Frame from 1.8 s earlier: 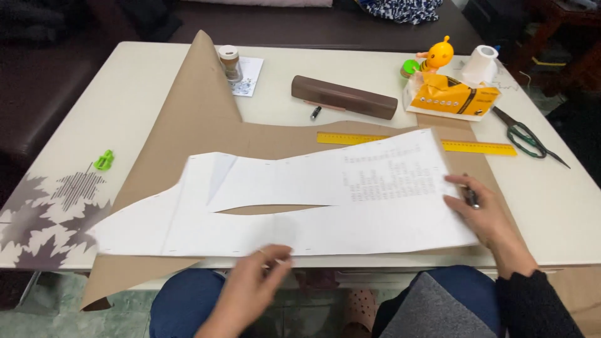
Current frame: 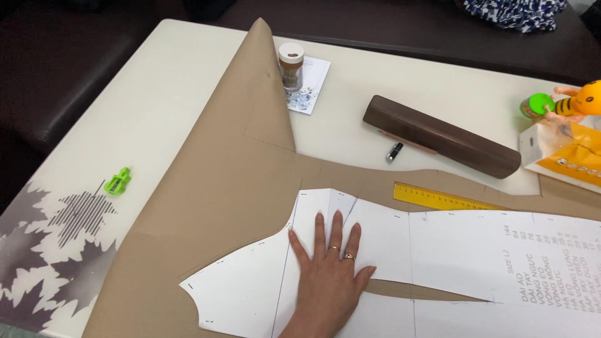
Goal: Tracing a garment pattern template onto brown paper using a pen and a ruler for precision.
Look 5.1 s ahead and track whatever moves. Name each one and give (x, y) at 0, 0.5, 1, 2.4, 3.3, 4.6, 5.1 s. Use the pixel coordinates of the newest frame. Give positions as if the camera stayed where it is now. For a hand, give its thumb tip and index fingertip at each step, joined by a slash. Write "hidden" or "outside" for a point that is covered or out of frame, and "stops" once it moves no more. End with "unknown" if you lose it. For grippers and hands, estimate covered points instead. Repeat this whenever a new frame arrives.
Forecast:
yellow ruler: (451, 202) (451, 202) (451, 202) (501, 223) (519, 209) (542, 207) (542, 207)
black pen: hidden hidden outside (439, 181) (439, 180) outside outside
left hand: (372, 266)/(357, 225) (374, 265)/(359, 224) (372, 265)/(362, 223) (291, 238)/(336, 219) (355, 273)/(348, 231) (373, 274)/(360, 232) (378, 277)/(362, 234)

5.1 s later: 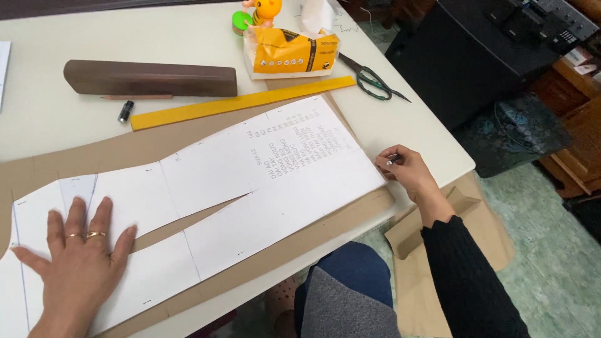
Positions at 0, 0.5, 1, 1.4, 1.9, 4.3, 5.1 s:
white paper garment pattern template: (178, 211) (184, 212) (191, 212) (181, 217) (175, 213) (173, 220) (180, 218)
black pen: (393, 159) (391, 167) (394, 167) (390, 164) (389, 163) (392, 164) (178, 181)
left hand: (133, 228)/(109, 201) (134, 229)/(109, 201) (131, 233)/(106, 205) (140, 234)/(105, 205) (139, 233)/(105, 205) (135, 242)/(105, 207) (148, 234)/(96, 206)
right hand: (377, 158)/(381, 158) (371, 177)/(380, 174) (378, 179)/(384, 173) (372, 179)/(377, 172) (366, 175)/(376, 172) (370, 178)/(379, 173) (165, 203)/(155, 187)

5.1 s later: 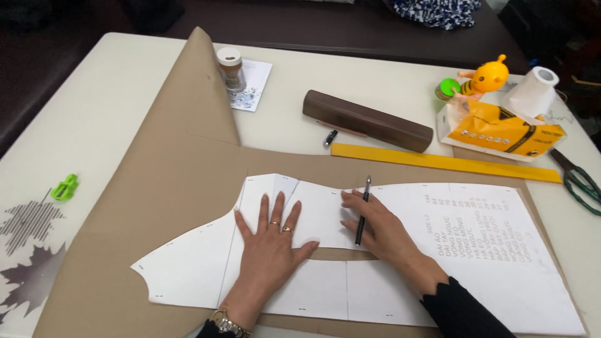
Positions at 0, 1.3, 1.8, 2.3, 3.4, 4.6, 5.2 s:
black pen: (362, 211) (364, 215) (362, 216) (363, 217) (375, 227) (368, 213) (364, 214)
left hand: (316, 242)/(298, 202) (312, 245)/(295, 207) (313, 245)/(295, 207) (310, 250)/(295, 211) (159, 260)/(152, 265) (251, 278)/(234, 236) (249, 279)/(243, 234)
right hand: (345, 225)/(341, 207) (346, 231)/(343, 214) (344, 231)/(343, 215) (346, 232)/(344, 217) (357, 222)/(356, 209) (352, 228)/(348, 213) (345, 229)/(344, 214)

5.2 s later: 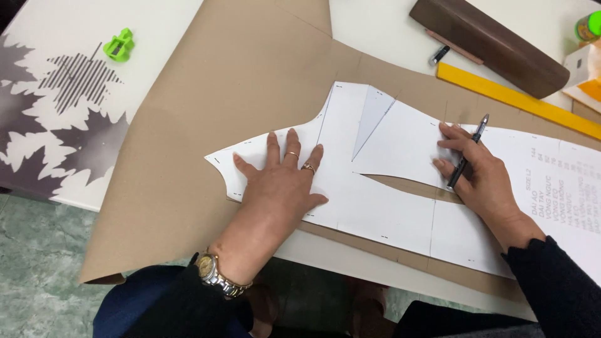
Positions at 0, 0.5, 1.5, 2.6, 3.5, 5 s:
black pen: (469, 152) (471, 152) (466, 153) (457, 171) (416, 167) (533, 191)
left hand: (322, 196)/(317, 147) (341, 195)/(318, 144) (400, 201)/(399, 183) (359, 208)/(405, 161) (360, 197)/(387, 159) (365, 191)/(403, 160)
right hand: (436, 164)/(439, 148) (439, 163)/(446, 148) (441, 162)/(443, 148) (443, 158)/(412, 161) (393, 171)/(382, 167) (505, 194)/(494, 196)

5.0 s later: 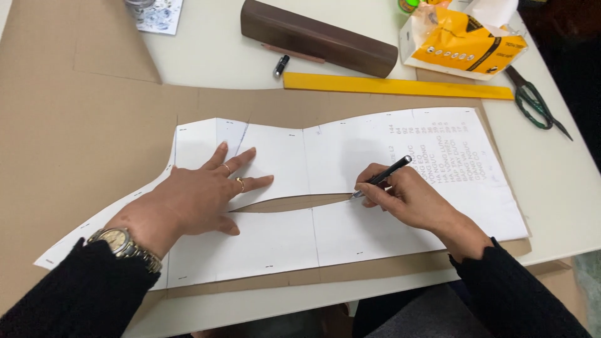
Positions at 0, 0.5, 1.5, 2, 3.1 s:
black pen: (381, 177) (408, 171) (433, 173) (411, 241) (420, 266)
right hand: (360, 187)/(356, 190) (388, 177)/(386, 188) (408, 174)/(401, 176) (389, 243)/(383, 230) (408, 267)/(392, 255)

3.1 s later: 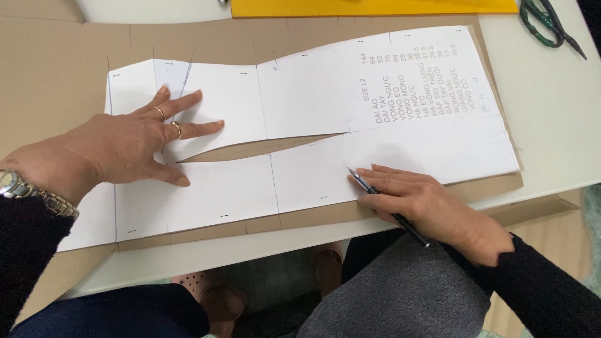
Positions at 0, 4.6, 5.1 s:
black pen: (388, 207) (551, 149) (548, 148)
right hand: (376, 210)/(357, 198) (510, 153)/(524, 148) (507, 152)/(522, 147)

